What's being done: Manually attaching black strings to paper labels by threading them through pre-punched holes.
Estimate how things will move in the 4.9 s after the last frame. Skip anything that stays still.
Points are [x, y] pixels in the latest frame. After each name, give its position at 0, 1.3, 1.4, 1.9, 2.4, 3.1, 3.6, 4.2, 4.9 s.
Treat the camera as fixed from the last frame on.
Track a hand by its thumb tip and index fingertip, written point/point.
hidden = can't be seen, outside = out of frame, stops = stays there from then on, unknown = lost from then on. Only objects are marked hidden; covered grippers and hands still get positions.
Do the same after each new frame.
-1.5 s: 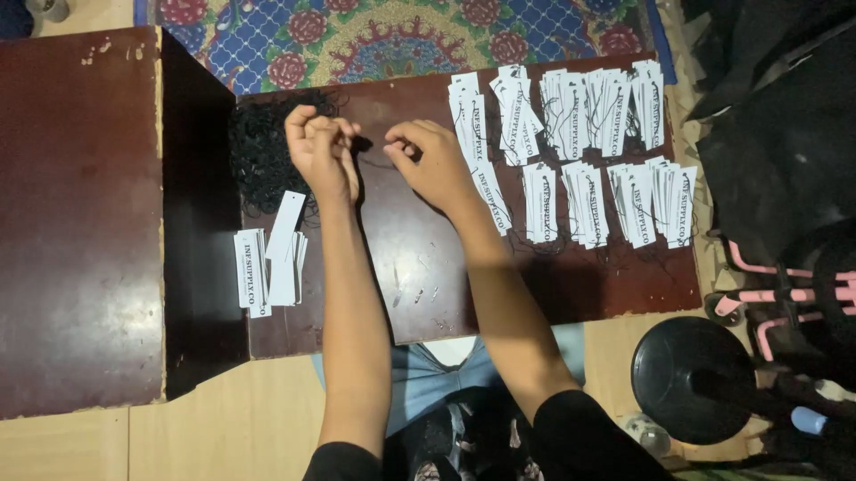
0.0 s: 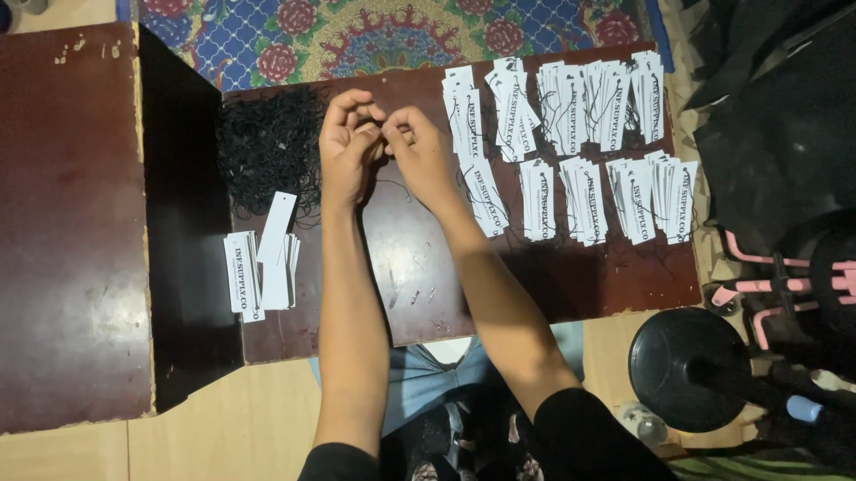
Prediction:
white paper label: [277, 227] [277, 227] [274, 231] [268, 219] [398, 125] [399, 124] [403, 121] [406, 120] [398, 133]
black string: [384, 138] [398, 165] [394, 171] [394, 172] [393, 151] stops
left hand: [378, 129]/[367, 97] [395, 113]/[396, 114] [389, 113]/[394, 117] [382, 109]/[389, 111] [387, 104]/[389, 99] [393, 110]/[398, 97] [393, 110]/[396, 97] [398, 114]/[404, 102] [387, 107]/[396, 105]
right hand: [389, 128]/[383, 129] [288, 209]/[313, 196] [265, 219]/[312, 210] [257, 205]/[290, 217] [387, 121]/[403, 110] [392, 121]/[400, 103] [396, 117]/[398, 99] [406, 110]/[402, 107] [407, 111]/[407, 121]

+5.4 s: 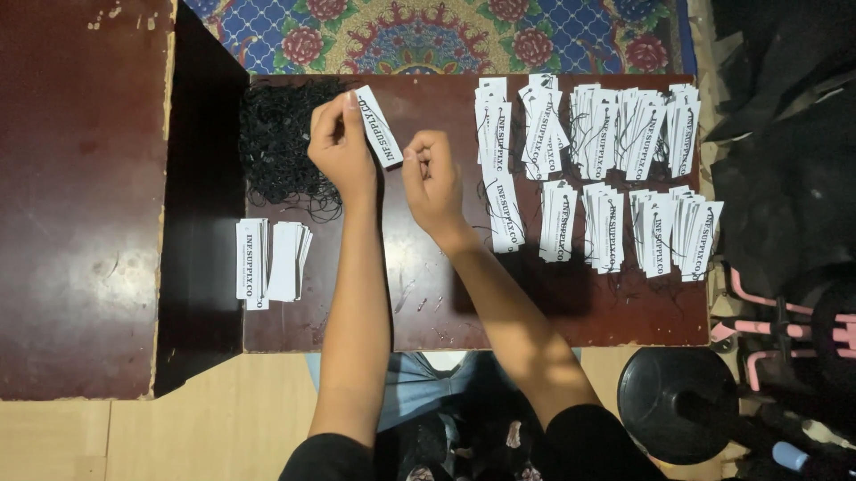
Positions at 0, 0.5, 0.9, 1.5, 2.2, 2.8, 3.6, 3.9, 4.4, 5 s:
white paper label: [379, 127] [391, 128] [449, 139] [502, 211] stops
black string: [389, 139] [381, 136] [452, 142] [496, 216] hidden hidden hidden hidden hidden hidden
black string: hidden hidden hidden hidden hidden [392, 121] [406, 136] [411, 126] stops
left hand: [354, 99]/[358, 97] [361, 102]/[366, 99] [366, 97]/[389, 109] [372, 95]/[388, 108] [325, 102]/[356, 127] [382, 101]/[397, 105] [361, 101]/[370, 127] [383, 106]/[401, 97] [351, 105]/[381, 123] [345, 101]/[366, 120]
right hand: [412, 151]/[411, 156] [392, 150]/[402, 144] [451, 172]/[458, 168] [499, 231]/[508, 233] [395, 182]/[395, 171] [398, 130]/[397, 131] [464, 131]/[457, 130] [424, 117]/[418, 121] [474, 121]/[464, 123] [504, 120]/[496, 119]

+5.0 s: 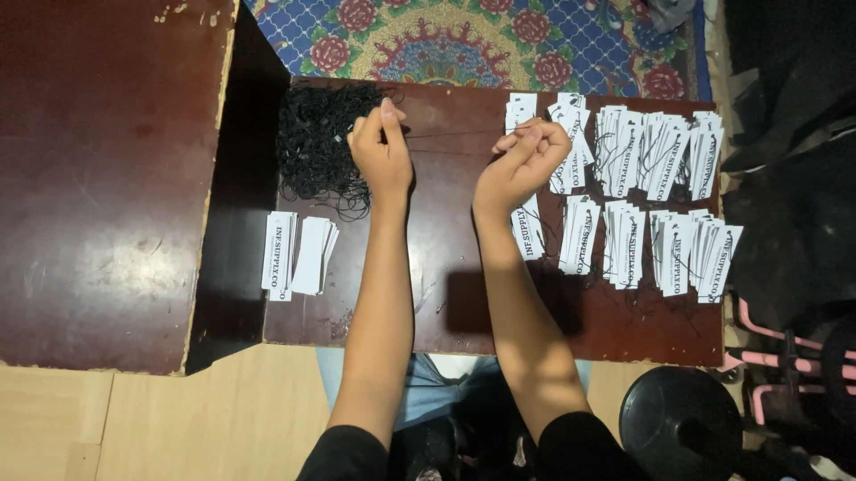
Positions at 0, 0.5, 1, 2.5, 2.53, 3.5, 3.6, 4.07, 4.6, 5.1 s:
white paper label: [310, 255] [310, 255] [310, 255] [310, 255] [310, 255] [310, 255] [310, 255] [311, 251] [379, 190] [459, 137]
left hand: [388, 104]/[404, 124] [384, 103]/[377, 87] [392, 107]/[397, 105] [456, 125]/[461, 119] [456, 125]/[460, 119] [427, 142]/[424, 138] [452, 121]/[455, 121] [453, 119]/[456, 119] [446, 114]/[449, 112] [449, 115]/[453, 112]
right hand: [541, 132]/[533, 130] [533, 128]/[532, 123] [513, 122]/[509, 115] [463, 119]/[461, 119] [464, 119]/[461, 120] [364, 178]/[370, 169] [330, 221]/[337, 201] [312, 265]/[322, 213] [377, 182]/[378, 162] [468, 141]/[456, 119]

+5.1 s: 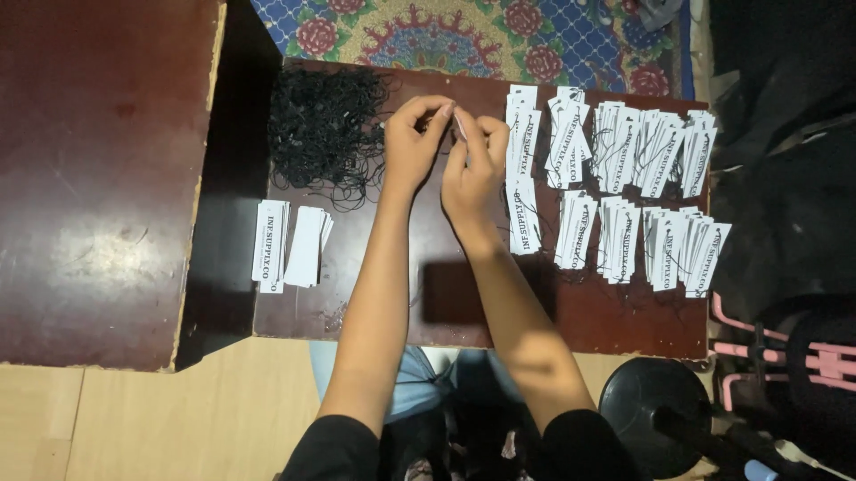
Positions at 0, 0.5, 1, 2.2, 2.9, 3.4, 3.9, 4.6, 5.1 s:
white paper label: [460, 128] [472, 130] [463, 134] [444, 131] [424, 120] [416, 116] [414, 113] [562, 73] [584, 128]
black string: [448, 126] [454, 128] [447, 132] [443, 137] [413, 127] [408, 125] [406, 124] [554, 87] [581, 132]
left hand: [449, 105]/[453, 102] [454, 112]/[463, 105] [455, 115]/[465, 105] [438, 101]/[440, 100] [403, 89]/[401, 88] [393, 88]/[392, 84] [388, 89]/[389, 85] [368, 87]/[396, 85] [378, 83]/[403, 88]
right hand: [469, 132]/[457, 110] [468, 130]/[483, 97] [457, 126]/[463, 106] [456, 146]/[447, 154] [413, 145]/[438, 133] [416, 148]/[428, 134] [419, 147]/[427, 136] [540, 125]/[550, 118] [572, 158]/[588, 154]

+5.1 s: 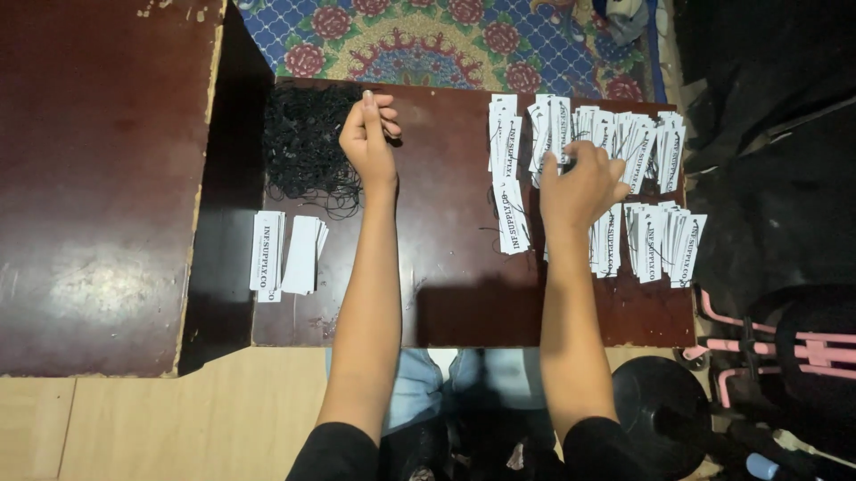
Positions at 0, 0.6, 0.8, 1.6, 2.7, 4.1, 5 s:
black string: hidden [383, 142] [383, 143] [433, 143] [441, 127] [436, 125] [435, 136]
left hand: [366, 96]/[389, 100] [309, 118]/[356, 132] [317, 115]/[362, 133] [410, 111]/[422, 141] [441, 127]/[448, 112] [437, 130]/[440, 126] [432, 131]/[430, 128]
right hand: [552, 160]/[566, 155] [392, 161]/[393, 148] [384, 162]/[384, 155] [469, 136]/[450, 144] [447, 125]/[448, 138] [441, 126]/[443, 128] [299, 238]/[305, 214]

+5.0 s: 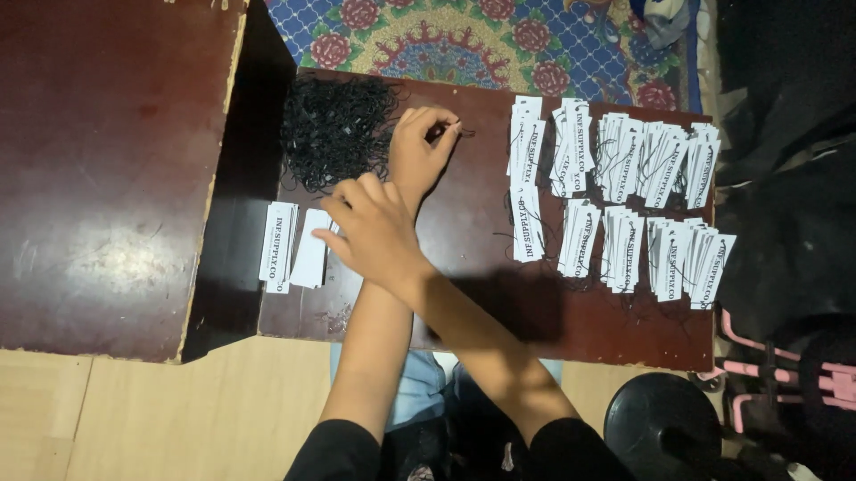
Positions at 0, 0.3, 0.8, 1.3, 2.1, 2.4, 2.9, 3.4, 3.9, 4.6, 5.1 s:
white paper label: [310, 247] [309, 248] [310, 245] [318, 226] [436, 154] [467, 150] [487, 137] [477, 139] [477, 142] [466, 157] [453, 139]
left hand: [458, 127]/[456, 124] [456, 126]/[455, 125] [457, 128]/[455, 127] [455, 126]/[453, 125] [460, 128]/[452, 118] [455, 120]/[456, 115] [464, 125]/[469, 120] [468, 127]/[473, 120] [470, 129]/[475, 123] [472, 131]/[479, 135] [449, 108]/[454, 114]
right hand: [317, 229]/[324, 205] [322, 253]/[328, 211] [326, 243]/[324, 206] [328, 231]/[323, 189] [449, 142]/[452, 106] [480, 136]/[489, 129] [486, 138]/[494, 142] [474, 133]/[477, 134] [475, 136]/[481, 124] [478, 139]/[478, 140] [461, 151]/[457, 162]

